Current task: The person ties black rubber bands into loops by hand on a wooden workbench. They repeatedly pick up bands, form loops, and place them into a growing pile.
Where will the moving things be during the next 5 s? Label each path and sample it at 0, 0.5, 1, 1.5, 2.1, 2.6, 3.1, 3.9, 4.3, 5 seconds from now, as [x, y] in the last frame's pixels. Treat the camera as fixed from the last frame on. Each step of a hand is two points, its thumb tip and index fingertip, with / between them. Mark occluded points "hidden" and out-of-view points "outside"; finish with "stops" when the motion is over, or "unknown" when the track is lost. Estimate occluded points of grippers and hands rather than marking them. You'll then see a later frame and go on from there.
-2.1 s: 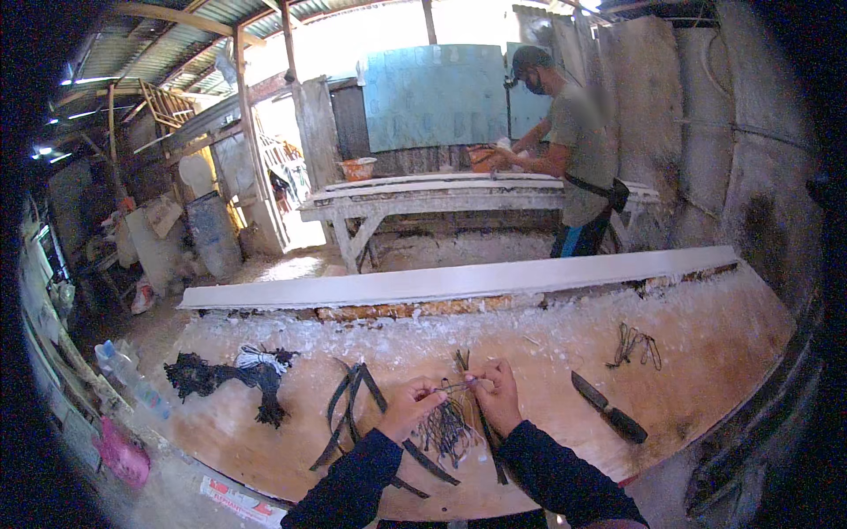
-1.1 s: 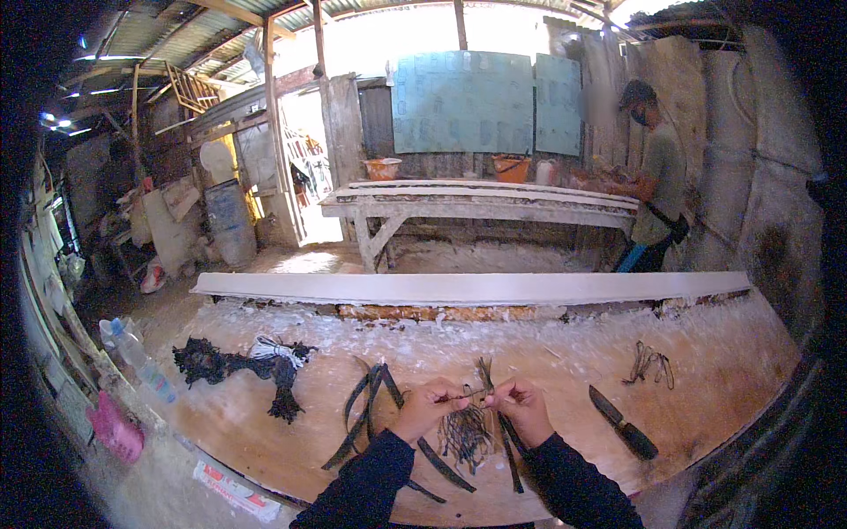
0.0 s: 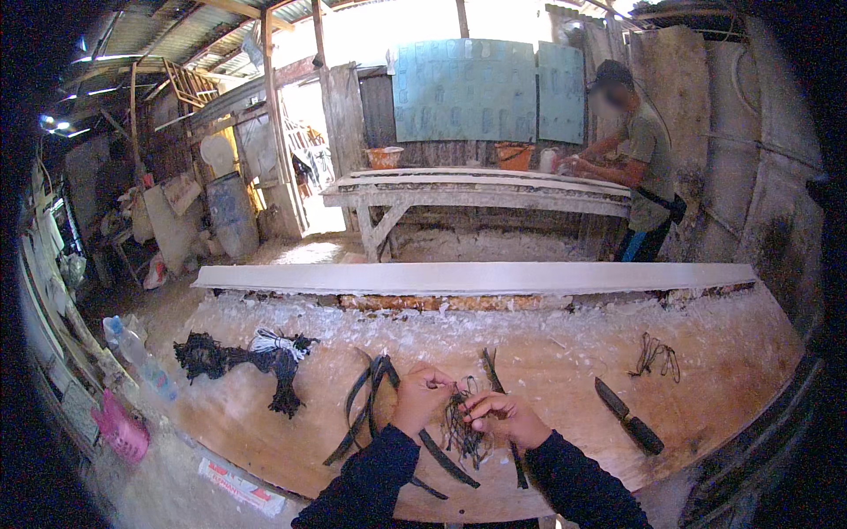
black rubber band: [462, 399] [469, 402] [470, 402] [484, 391] [472, 384] [471, 381] [369, 350] [470, 399] stops
left hand: [452, 386]/[449, 385] [461, 389]/[458, 385] [459, 384]/[459, 382] [480, 403]/[474, 408] [459, 379]/[453, 383] [452, 378]/[452, 383] [349, 345]/[355, 350] [451, 383]/[456, 390] [455, 385]/[455, 386] [459, 396]/[450, 388]
right hand: [476, 423]/[467, 419] [479, 426]/[480, 422] [480, 430]/[484, 428] [496, 391]/[500, 390] [486, 399]/[494, 385] [491, 393]/[490, 394] [471, 437]/[485, 440] [482, 414]/[486, 414] stops

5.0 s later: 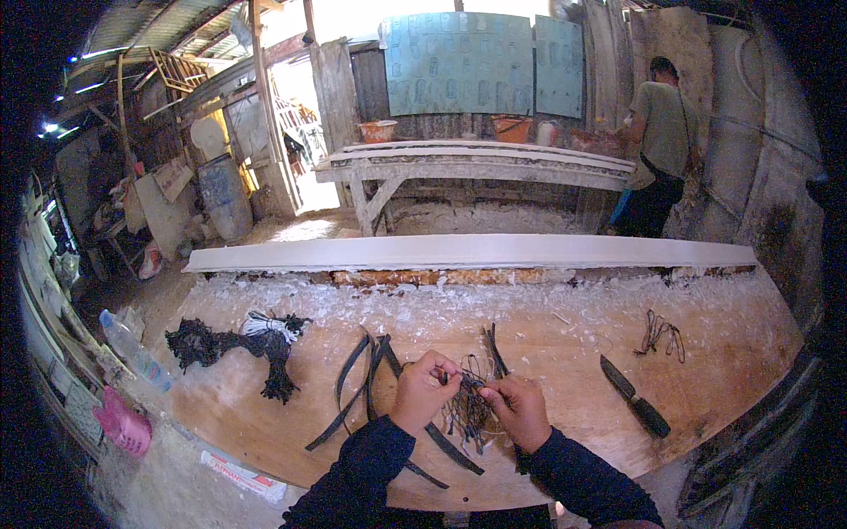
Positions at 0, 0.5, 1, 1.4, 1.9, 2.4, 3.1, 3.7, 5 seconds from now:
black rubber band: [471, 380] [466, 379] [464, 378] [460, 381] [459, 386] [464, 383] [473, 379] [458, 367] [463, 343]
left hand: [460, 376]/[450, 367] [452, 374]/[445, 370] [445, 367]/[444, 373] [440, 353]/[442, 362] [450, 358]/[448, 363] [443, 361]/[440, 351] [465, 393]/[481, 381] [421, 354]/[429, 334] [388, 340]/[392, 333]
right hand: [485, 394]/[490, 393] [484, 397]/[486, 391] [487, 396]/[487, 394] [473, 404]/[483, 411] [477, 415]/[485, 418] [515, 407]/[524, 399] [494, 407]/[498, 402] [521, 399]/[516, 396] [551, 353]/[552, 357]

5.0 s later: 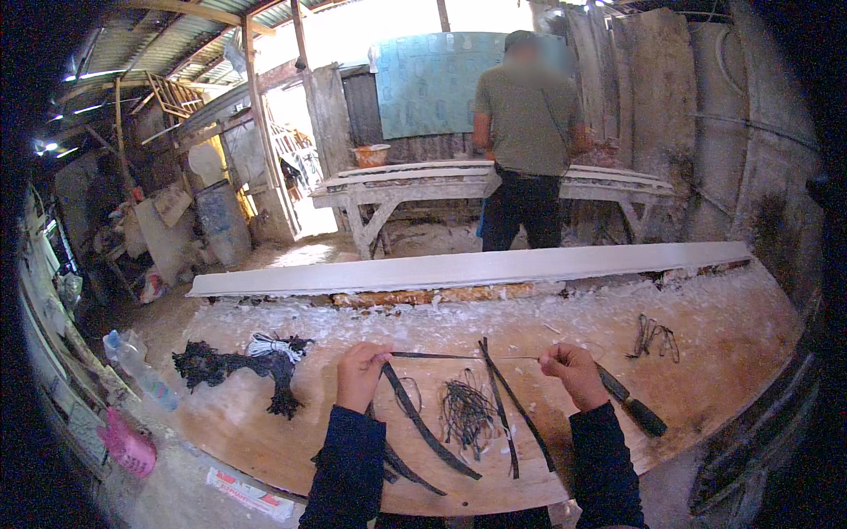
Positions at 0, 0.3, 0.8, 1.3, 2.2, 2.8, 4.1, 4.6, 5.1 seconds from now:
black rubber band: [457, 356] [468, 352] [463, 332] [462, 331] [446, 336] [454, 330] [447, 337] [441, 335] [433, 345]
left hand: [386, 357]/[390, 350] [404, 365]/[403, 361] [466, 372]/[468, 370] [464, 371]/[461, 365] [465, 372]/[468, 368] [459, 369]/[465, 369] [459, 370]/[464, 369] [455, 365]/[461, 368] [464, 373]/[467, 372]
right hand: [542, 361]/[543, 365] [566, 342]/[563, 345] [480, 369]/[478, 370] [477, 372]/[475, 369] [476, 371]/[475, 369] [472, 376]/[473, 374] [469, 382]/[470, 375] [472, 386]/[467, 373] [477, 373]/[479, 372]

